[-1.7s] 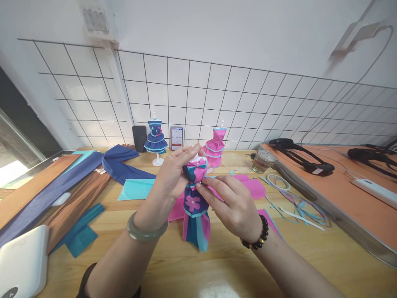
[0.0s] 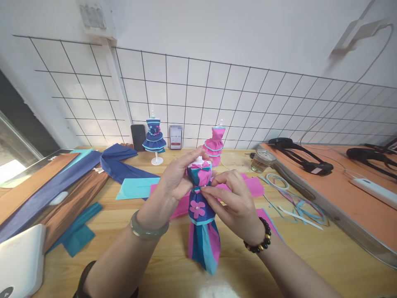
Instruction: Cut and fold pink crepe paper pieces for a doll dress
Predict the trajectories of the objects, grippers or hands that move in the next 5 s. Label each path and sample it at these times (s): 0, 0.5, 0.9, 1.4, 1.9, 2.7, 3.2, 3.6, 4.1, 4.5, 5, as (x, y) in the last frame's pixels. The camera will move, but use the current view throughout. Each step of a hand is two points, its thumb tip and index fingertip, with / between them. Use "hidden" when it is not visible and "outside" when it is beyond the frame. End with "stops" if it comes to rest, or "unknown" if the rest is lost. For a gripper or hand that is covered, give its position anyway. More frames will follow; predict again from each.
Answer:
navy, teal and pink flowered dress on mini mannequin: (202, 209) (202, 210) (202, 211) (202, 210) (203, 210) (203, 210) (200, 204) (203, 211) (203, 213) (200, 207) (196, 202)
left hand: (204, 151)/(205, 153) (204, 151)/(209, 154) (205, 152)/(207, 154) (204, 151)/(207, 155) (204, 151)/(207, 153) (203, 150)/(206, 154) (194, 144)/(200, 148) (202, 148)/(206, 153) (203, 148)/(207, 154) (196, 145)/(200, 149) (181, 137)/(184, 140)
right hand: (209, 193)/(202, 191) (207, 193)/(204, 191) (208, 194)/(207, 192) (210, 192)/(209, 190) (211, 191)/(205, 189) (211, 195)/(206, 182) (225, 195)/(221, 184) (211, 193)/(204, 187) (212, 193)/(203, 190) (227, 195)/(219, 182) (214, 251)/(213, 244)

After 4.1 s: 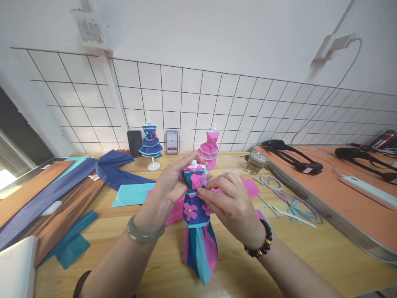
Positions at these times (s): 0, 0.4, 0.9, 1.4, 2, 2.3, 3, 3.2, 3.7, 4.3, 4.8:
navy, teal and pink flowered dress on mini mannequin: (197, 215) (194, 209) (190, 204) (193, 205) (172, 176) (184, 184) (208, 214) (211, 214) (214, 207) (224, 214) (184, 151)
left hand: (196, 152)/(199, 157) (189, 150)/(193, 153) (175, 143)/(178, 145) (169, 140)/(175, 142) (145, 139)/(149, 139) (158, 137)/(163, 140) (191, 147)/(213, 151) (187, 147)/(211, 146) (192, 151)/(211, 153) (173, 146)/(186, 144) (73, 134)/(80, 124)
right hand: (205, 195)/(197, 192) (220, 197)/(212, 184) (210, 254)/(209, 247) (205, 259)/(207, 246) (224, 223)/(220, 223) (241, 200)/(235, 198) (209, 164)/(206, 168) (213, 165)/(208, 173) (239, 177)/(231, 181) (253, 171)/(247, 177) (190, 113)/(192, 121)

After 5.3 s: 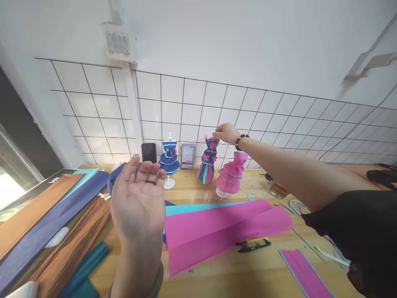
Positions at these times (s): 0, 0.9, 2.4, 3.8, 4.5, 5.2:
navy, teal and pink flowered dress on mini mannequin: (209, 158) (200, 162) (210, 158) (220, 160) stops
pink crepe paper piece with light blue edging: (305, 276) (305, 276) (305, 276) (305, 276) outside (307, 296)
left hand: (132, 166)/(137, 159) (136, 166)/(141, 159) (144, 165)/(148, 160) (257, 237)/(254, 230) (253, 234)/(248, 227) (305, 270)/(281, 233)
right hand: (214, 134)/(217, 137) (204, 137)/(207, 139) (215, 135)/(218, 136) (338, 294)/(321, 266) (336, 278)/(327, 255) outside/(316, 264)

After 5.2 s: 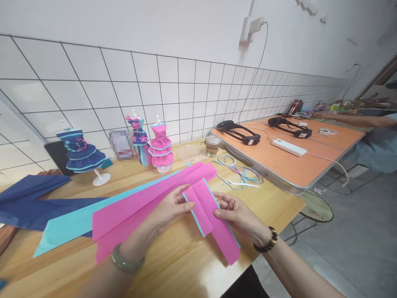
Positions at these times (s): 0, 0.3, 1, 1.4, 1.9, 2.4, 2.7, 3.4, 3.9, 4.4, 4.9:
pink crepe paper piece with light blue edging: (212, 219) (208, 225) (207, 230) (206, 236) (205, 239) (205, 239) (205, 236) (202, 232) stops
left hand: (195, 204)/(193, 185) (196, 205)/(195, 200) (194, 202)/(193, 203) (197, 207)/(193, 204) (197, 208)/(195, 200) (196, 207)/(194, 203) (197, 207)/(197, 200) (199, 209)/(199, 207) (197, 208)/(197, 206) (197, 204)/(197, 207) (199, 207)/(199, 209)
right hand: (216, 215)/(210, 196) (209, 216)/(204, 201) (206, 214)/(201, 205) (205, 214)/(202, 202) (205, 214)/(203, 200) (203, 213)/(202, 199) (204, 210)/(204, 196) stops

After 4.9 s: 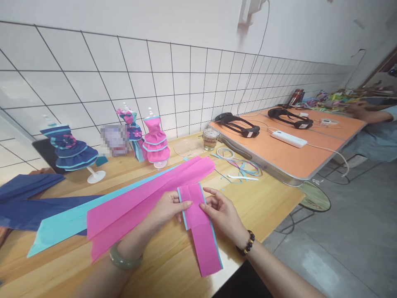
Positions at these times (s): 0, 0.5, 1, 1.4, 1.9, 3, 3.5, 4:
pink crepe paper piece with light blue edging: (199, 225) (194, 218) (181, 196) (141, 167) (161, 181) (172, 191) (175, 194) (171, 188)
black and yellow thread snips: (190, 187) (190, 187) (190, 187) (190, 187) hidden (211, 186) (180, 175) (192, 172)
large pink crepe paper sheet: (150, 196) (150, 196) (150, 196) (150, 196) (159, 199) (158, 201) (151, 198) (155, 193)
right hand: (201, 204)/(203, 190) (202, 204)/(202, 192) (202, 216)/(200, 205) (192, 199)/(183, 194) (191, 208)/(188, 207) (207, 188)/(203, 191) (172, 179)/(169, 186) (185, 174)/(181, 180)

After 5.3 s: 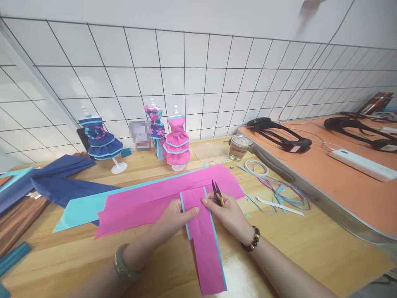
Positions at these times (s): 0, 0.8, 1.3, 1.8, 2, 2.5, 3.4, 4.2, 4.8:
pink crepe paper piece with light blue edging: (203, 234) (200, 223) (198, 216) (203, 227) (205, 243) (204, 245) (200, 192) (203, 194) (196, 207)
black and yellow thread snips: (218, 194) (215, 193) (213, 196) (213, 202) (208, 215) (209, 213) (229, 188) (227, 192) (219, 195)
left hand: (202, 209)/(207, 202) (199, 207)/(203, 202) (197, 204)/(199, 200) (183, 189)/(185, 185) (191, 220)/(193, 211) (195, 228)/(194, 233) (191, 194)/(192, 194) (194, 196)/(195, 194) (196, 200)/(195, 203)
right hand: (202, 200)/(208, 205) (201, 202)/(209, 205) (200, 206)/(208, 211) (203, 217)/(209, 220) (202, 230)/(208, 230) (203, 228)/(199, 228) (213, 191)/(215, 193) (207, 195)/(215, 197) (201, 202)/(213, 205)

